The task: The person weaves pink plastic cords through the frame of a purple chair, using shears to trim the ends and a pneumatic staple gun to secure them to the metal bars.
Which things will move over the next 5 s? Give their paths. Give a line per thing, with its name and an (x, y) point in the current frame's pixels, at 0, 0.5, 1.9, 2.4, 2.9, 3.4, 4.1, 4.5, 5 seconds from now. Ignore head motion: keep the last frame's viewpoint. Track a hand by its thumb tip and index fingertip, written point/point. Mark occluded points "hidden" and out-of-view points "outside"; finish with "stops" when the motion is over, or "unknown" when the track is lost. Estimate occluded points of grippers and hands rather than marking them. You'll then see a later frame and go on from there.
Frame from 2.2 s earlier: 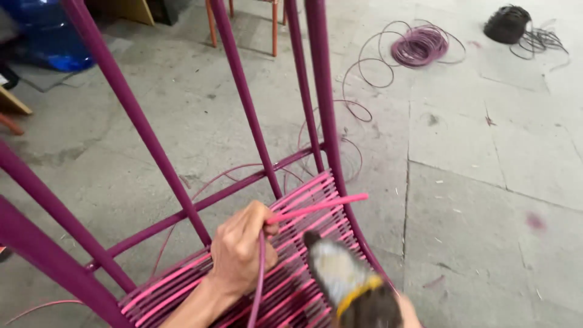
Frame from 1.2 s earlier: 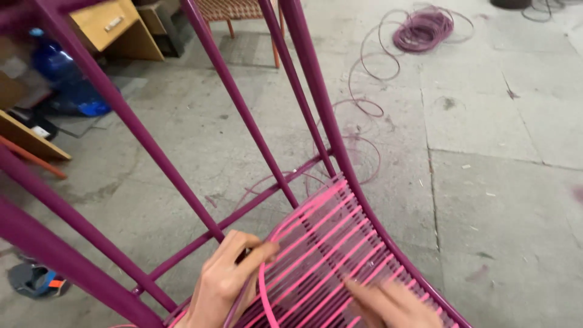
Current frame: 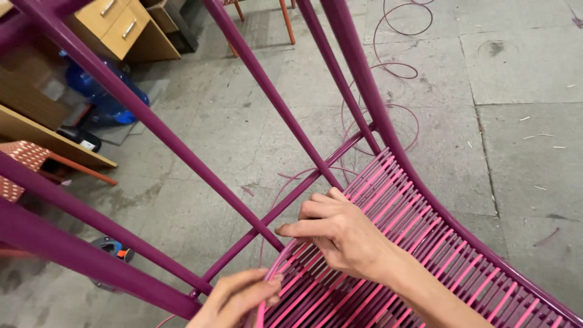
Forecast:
pink and purple cord strands: (278, 262) (277, 267) (272, 270) (269, 268) (270, 259) (276, 283) (267, 292) (271, 277) (271, 259)
left hand: (271, 303)/(273, 282) (282, 307)/(260, 259) (250, 293)/(259, 271) (258, 311)/(258, 268) (258, 290)/(262, 263) outside/(268, 318) outside/(281, 321) (263, 294)/(257, 274) (258, 296)/(263, 260)
right hand: (305, 237)/(281, 232) (303, 241)/(282, 232) (305, 256)/(298, 253) (302, 240)/(290, 237) (316, 242)/(287, 234) (318, 244)/(293, 240) (309, 240)/(291, 238) (305, 237)/(293, 238) (293, 239)/(286, 234)

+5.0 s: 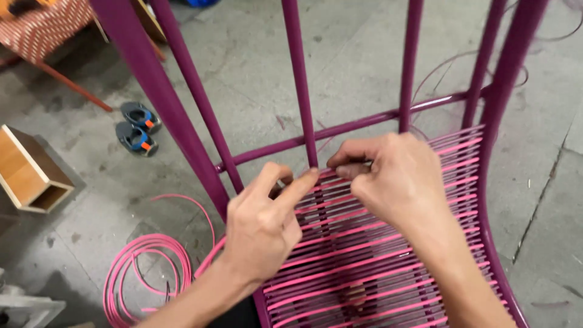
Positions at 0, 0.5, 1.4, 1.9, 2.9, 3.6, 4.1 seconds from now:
pink and purple cord strands: (314, 176) (303, 180) (308, 176) (312, 175) (325, 192) (328, 190) (301, 197)
left hand: (290, 204)/(311, 172) (291, 194)/(300, 180) (296, 185)/(293, 183) (284, 199)/(302, 176) (284, 245)/(289, 224) (298, 230)/(307, 222) (277, 194)/(285, 196)
right hand: (343, 168)/(337, 160) (342, 174)/(320, 166) (345, 170)/(327, 165) (339, 168)/(328, 163) (350, 190)/(336, 182) (349, 181)/(340, 178) (357, 198)/(339, 186)

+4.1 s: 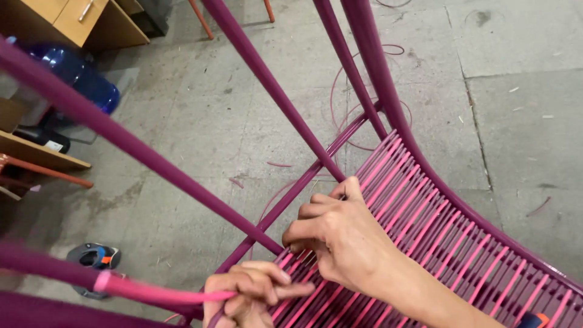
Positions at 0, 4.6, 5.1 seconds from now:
pink and purple cord strands: (264, 278) outside outside
left hand: (237, 291)/(249, 283) outside outside

